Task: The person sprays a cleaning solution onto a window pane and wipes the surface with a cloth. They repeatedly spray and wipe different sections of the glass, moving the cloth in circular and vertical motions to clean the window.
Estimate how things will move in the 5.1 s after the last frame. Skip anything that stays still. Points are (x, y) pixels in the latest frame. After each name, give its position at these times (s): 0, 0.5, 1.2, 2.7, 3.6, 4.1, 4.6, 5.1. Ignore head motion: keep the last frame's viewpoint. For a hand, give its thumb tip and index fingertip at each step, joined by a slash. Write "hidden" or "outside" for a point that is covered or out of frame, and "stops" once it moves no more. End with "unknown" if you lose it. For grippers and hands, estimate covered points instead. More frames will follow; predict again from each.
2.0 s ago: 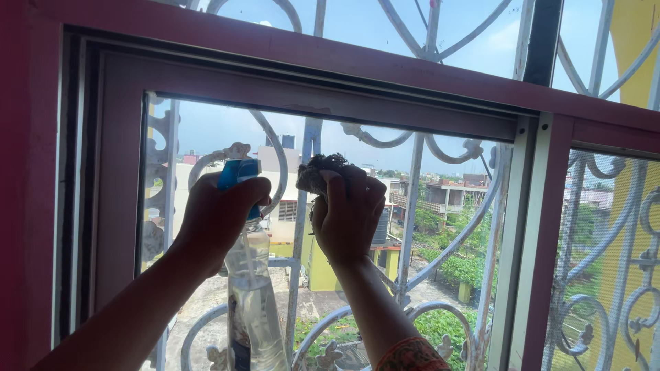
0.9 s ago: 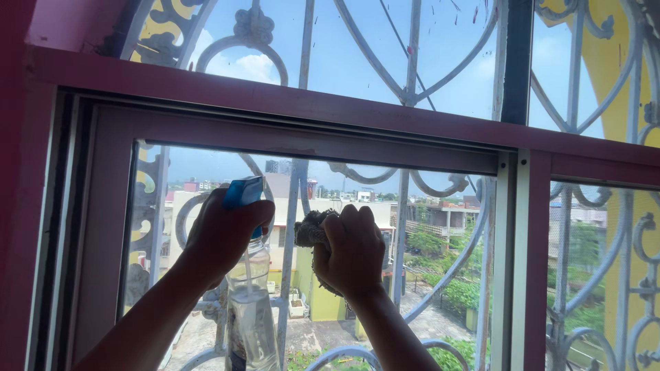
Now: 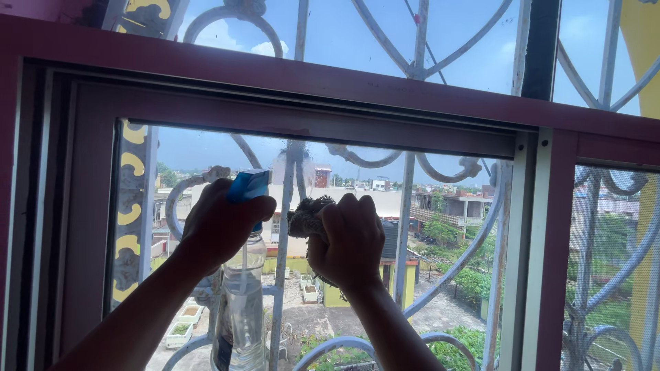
clear spray bottle with blue nozzle: (242, 273) (214, 255) (209, 256) (209, 269) (210, 276) (210, 278) (215, 282) (208, 292)
dark frayed cloth: (312, 218) (314, 217) (286, 139) (289, 187) (286, 210) (288, 213) (292, 195) (297, 203)
left hand: (272, 206)/(254, 210) (230, 187)/(236, 189) (227, 195)/(227, 205) (223, 198)/(230, 192) (222, 209)/(233, 195) (220, 219)/(226, 210) (222, 222)/(220, 203) (220, 233)/(224, 234)
right hand: (325, 233)/(328, 225) (327, 221)/(328, 212) (289, 174)/(283, 145) (287, 207)/(287, 195) (284, 228)/(285, 216) (286, 238)/(285, 225) (289, 219)/(287, 202) (297, 224)/(295, 212)

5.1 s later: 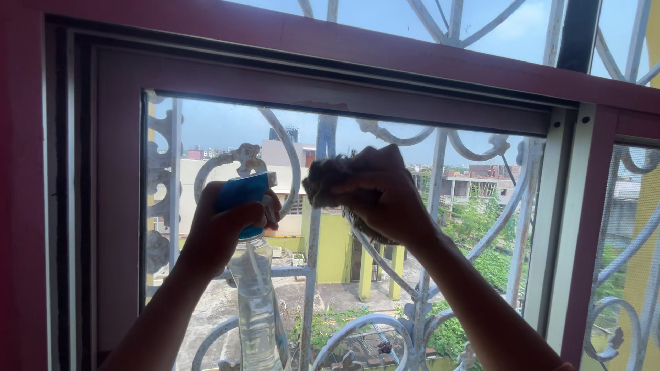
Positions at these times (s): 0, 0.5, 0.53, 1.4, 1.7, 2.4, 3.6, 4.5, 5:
clear spray bottle with blue nozzle: (252, 273) (250, 275) (250, 275) (253, 283) (253, 280) (251, 285) (251, 291) stops
dark frayed cloth: (336, 181) (325, 221) (327, 221) (333, 216) (336, 188) (336, 185) (327, 244) (328, 234) (329, 229)
left hand: (260, 214)/(262, 215) (257, 213)/(260, 218) (257, 214)/(261, 218) (257, 221)/(266, 219) (255, 223)/(268, 207) (256, 226)/(270, 207) (254, 230)/(269, 210) stops
right hand: (336, 204)/(336, 191) (324, 248)/(323, 236) (327, 243)/(325, 233) (333, 238)/(332, 227) (331, 211)/(331, 196) (334, 208)/(336, 196) (322, 267)/(325, 254) (329, 257)/(331, 246) (324, 255)/(329, 242)

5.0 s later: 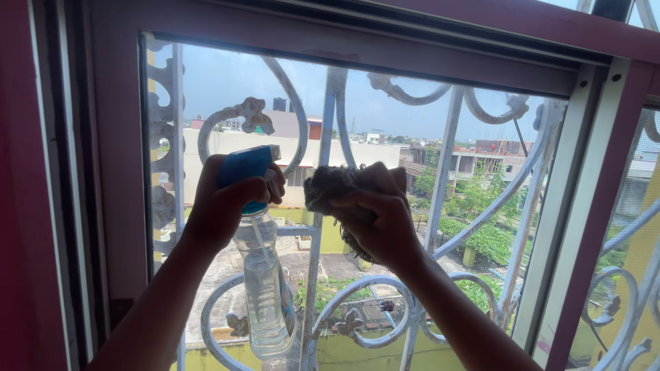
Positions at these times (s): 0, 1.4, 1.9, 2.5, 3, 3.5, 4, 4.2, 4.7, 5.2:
clear spray bottle with blue nozzle: (259, 250) (257, 263) (257, 267) (257, 270) (255, 271) (257, 272) (256, 277) (255, 279) stops
dark frayed cloth: (337, 191) (333, 194) (341, 205) (340, 212) (331, 239) (334, 228) (341, 172) (325, 220) (339, 213) (337, 227)
left hand: (261, 189)/(270, 186) (259, 202)/(266, 199) (260, 206)/(266, 205) (260, 211)/(265, 207) (258, 213)/(266, 204) (259, 217)/(266, 203) (255, 222)/(262, 202) (256, 224)/(266, 207) (257, 223)/(264, 209) (261, 227)/(268, 223)
right hand: (331, 216)/(336, 203) (326, 219)/(328, 205) (340, 227)/(337, 215) (341, 233)/(337, 222) (329, 264)/(328, 254) (331, 250)/(332, 238) (336, 196)/(337, 179) (320, 241)/(321, 231) (336, 237)/(336, 227) (332, 251)/(334, 240)

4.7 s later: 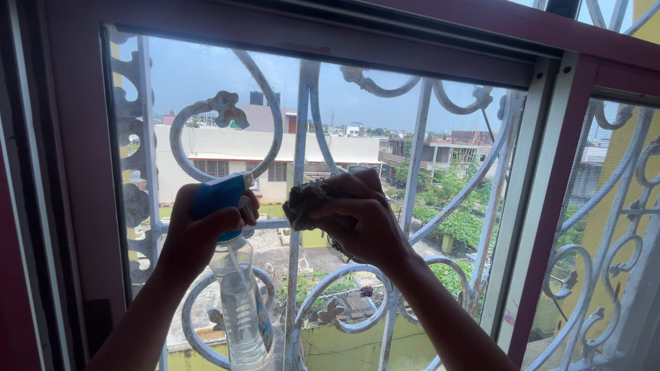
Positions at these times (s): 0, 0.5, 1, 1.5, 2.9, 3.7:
clear spray bottle with blue nozzle: (234, 273) (233, 276) (234, 275) (236, 277) (236, 298) (236, 297)
dark frayed cloth: (316, 204) (314, 218) (309, 246) (316, 183) (302, 196) (294, 214)
left hand: (234, 217)/(241, 203) (238, 221)/(245, 217) (244, 222)/(248, 214) (243, 225)/(248, 216) (240, 244)/(245, 241) (241, 245)/(244, 235)
right hand: (313, 227)/(313, 218) (310, 241)/(311, 230) (306, 269)/(308, 256) (314, 206)/(313, 192) (300, 217)/(301, 203) (290, 233)/(291, 223)

